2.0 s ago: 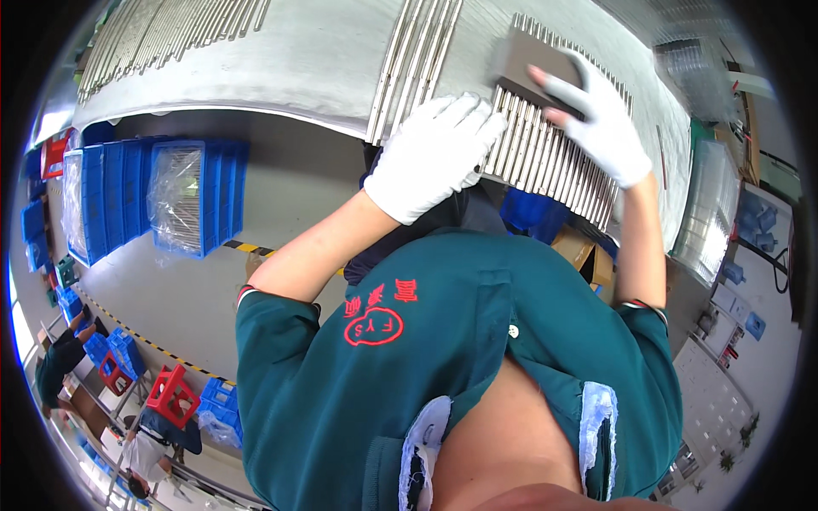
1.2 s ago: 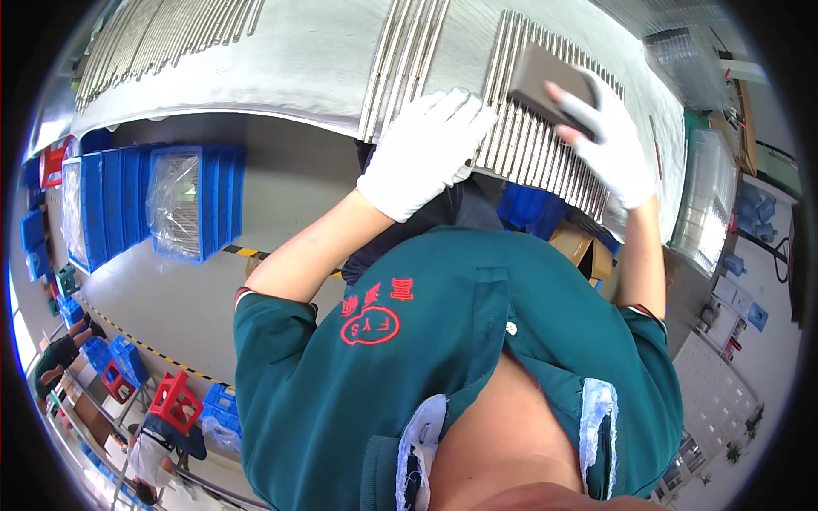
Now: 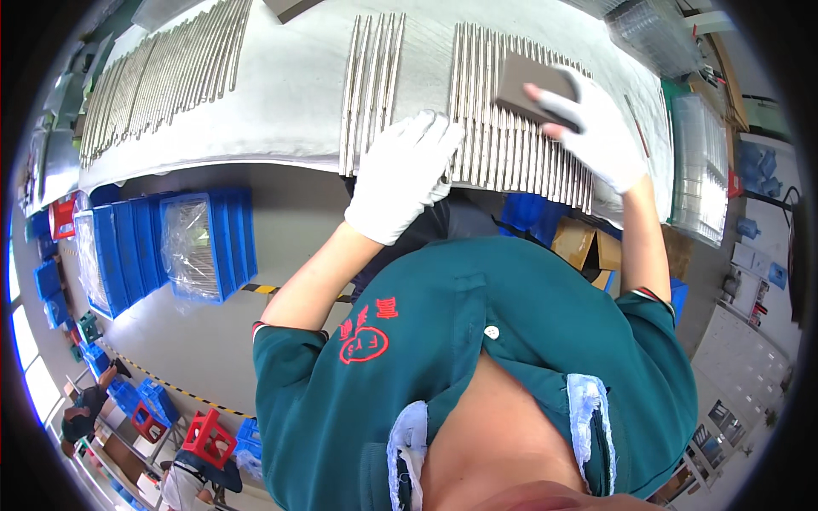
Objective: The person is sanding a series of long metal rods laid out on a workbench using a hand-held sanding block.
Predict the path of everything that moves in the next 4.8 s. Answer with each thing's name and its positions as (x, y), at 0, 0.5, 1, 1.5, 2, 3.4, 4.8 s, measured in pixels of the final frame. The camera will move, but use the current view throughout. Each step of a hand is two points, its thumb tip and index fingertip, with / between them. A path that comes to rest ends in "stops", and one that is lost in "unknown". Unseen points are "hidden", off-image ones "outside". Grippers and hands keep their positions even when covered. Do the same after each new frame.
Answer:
brown sanding block: (538, 92) (644, 90) (634, 88) (632, 87) (632, 87) (570, 96) (547, 91)
small bunch of metal rods: (372, 92) (370, 89) (427, 93) (430, 94) (429, 97) (418, 92) (341, 84)
left hand: (438, 173)/(455, 126) (397, 135)/(354, 71) (464, 207)/(451, 116) (431, 206)/(406, 117) (431, 198)/(405, 101) (441, 205)/(438, 119) (458, 193)/(466, 126)
right hand: (538, 124)/(527, 78) (626, 107)/(656, 93) (619, 106)/(645, 92) (618, 103)/(643, 91) (619, 103)/(644, 89) (570, 127)/(582, 80) (549, 125)/(556, 75)

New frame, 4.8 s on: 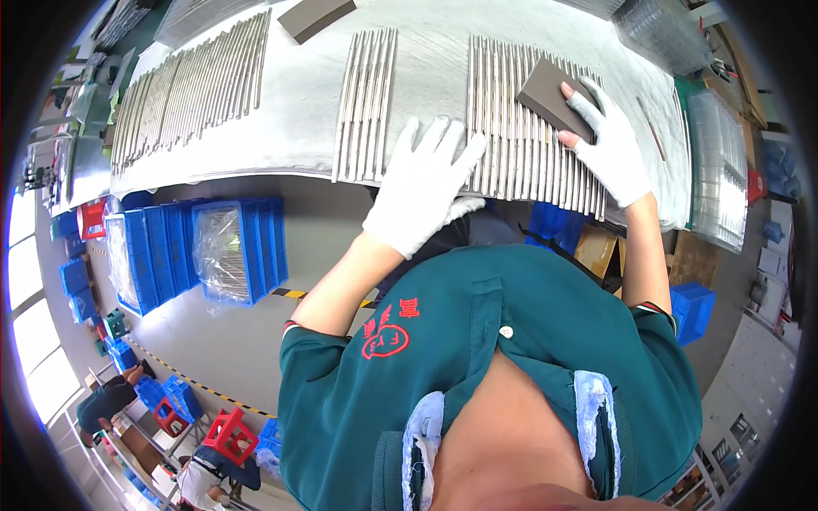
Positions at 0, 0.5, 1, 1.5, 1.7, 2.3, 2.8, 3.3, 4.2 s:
brown sanding block: (557, 98) (592, 57) (571, 22) (574, 29) (591, 28) (573, 23) (540, 69) (552, 86) (441, 1)
left hand: (474, 203)/(478, 137) (456, 187)/(474, 135) (455, 176)/(474, 133) (458, 178)/(472, 135) (456, 180)/(472, 136) (457, 180)/(473, 135) (461, 172)/(473, 136) (471, 177)/(472, 134) (487, 216)/(471, 137)
right hand: (561, 132)/(564, 82) (586, 87)/(592, 47) (573, 42)/(564, 18) (579, 52)/(571, 24) (586, 48)/(586, 21) (571, 44)/(573, 16) (546, 101)/(530, 68) (558, 116)/(548, 77) (471, 5)/outside

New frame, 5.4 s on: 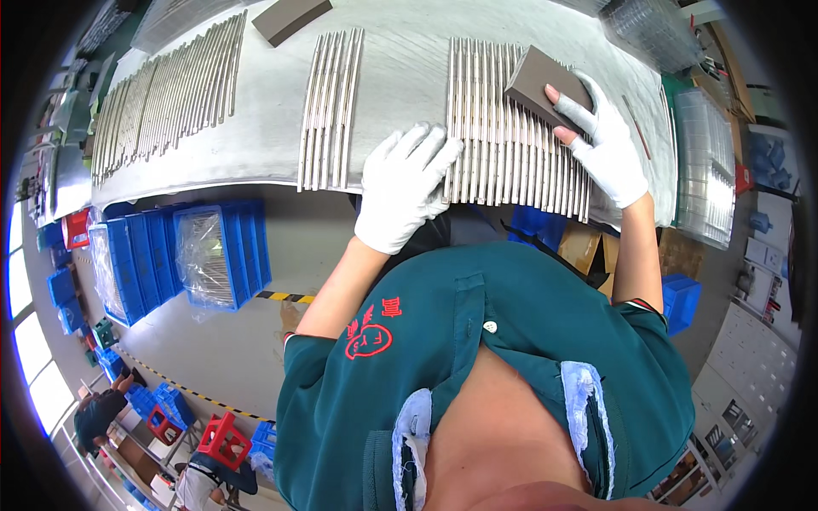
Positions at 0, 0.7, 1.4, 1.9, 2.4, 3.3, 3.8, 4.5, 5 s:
brown sanding block: (548, 91) (532, 93) (473, 67) (536, 82) (520, 79) (611, 68) stops
small bunch of metal rods: (330, 109) (330, 109) (330, 109) (330, 109) (330, 109) (330, 109) (330, 109) (380, 109) (391, 123)
left hand: (470, 196)/(456, 137) (466, 197)/(461, 141) (463, 201)/(464, 142) (460, 200)/(466, 141) (452, 198)/(462, 142) (463, 220)/(477, 151) (429, 224)/(414, 142) (409, 117)/(364, 78) (443, 228)/(409, 141)
right hand: (556, 128)/(545, 89) (540, 127)/(523, 93) (509, 99)/(469, 76) (546, 115)/(516, 87) (531, 110)/(494, 80) (599, 90)/(627, 69) stops

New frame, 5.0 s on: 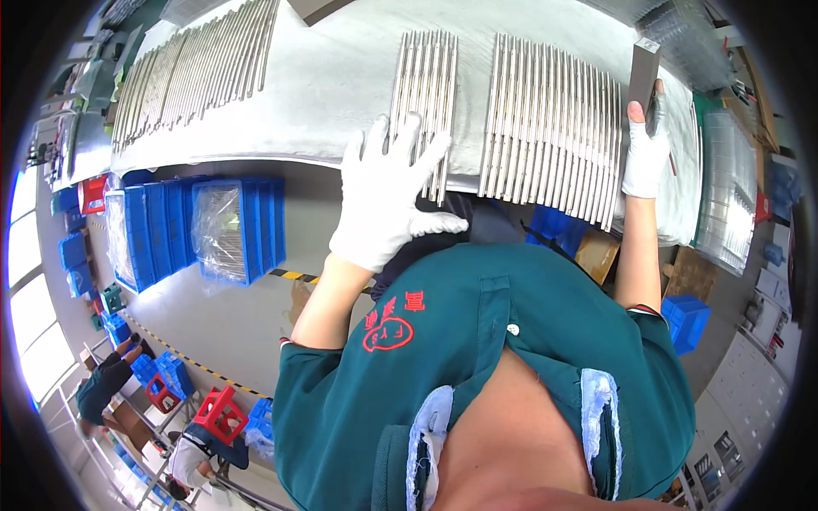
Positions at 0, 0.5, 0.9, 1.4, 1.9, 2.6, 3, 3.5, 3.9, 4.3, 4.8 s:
brown sanding block: (643, 79) (643, 78) (641, 78) (567, 83) (508, 70) (524, 66) (550, 74) (552, 79) (559, 79) (514, 87) (543, 95)
small bunch of metal rods: (423, 111) (425, 105) (412, 101) (368, 103) stops
left hand: (465, 221)/(439, 131) (468, 215)/(451, 122) (455, 212)/(442, 122) (475, 190)/(495, 138) (480, 178)/(493, 142) (481, 182)/(500, 139) (480, 184)/(497, 140) (480, 188)/(496, 139) stops
right hand: (630, 98)/(654, 83) (630, 98)/(651, 80) (630, 99)/(652, 82) (577, 119)/(572, 79) (543, 106)/(506, 73) (558, 101)/(522, 72) (572, 110)/(540, 78) (560, 110)/(529, 77) (578, 116)/(553, 86) (545, 127)/(517, 97) (567, 136)/(539, 103)

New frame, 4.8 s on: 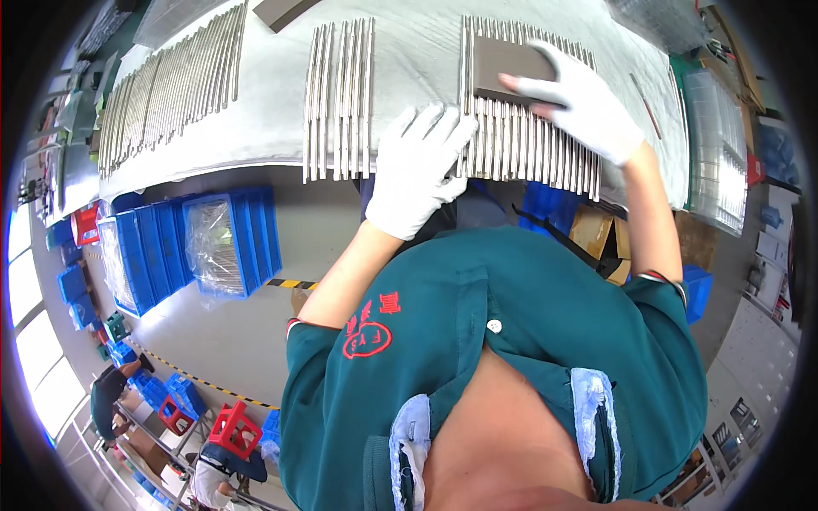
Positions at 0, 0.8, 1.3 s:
brown sanding block: (514, 72) (482, 86) (640, 36)
left hand: (463, 175)/(469, 118) (462, 180)/(470, 127) (496, 203)/(505, 120)
right hand: (543, 110)/(511, 80) (520, 125)/(479, 99) (631, 57)/(653, 41)

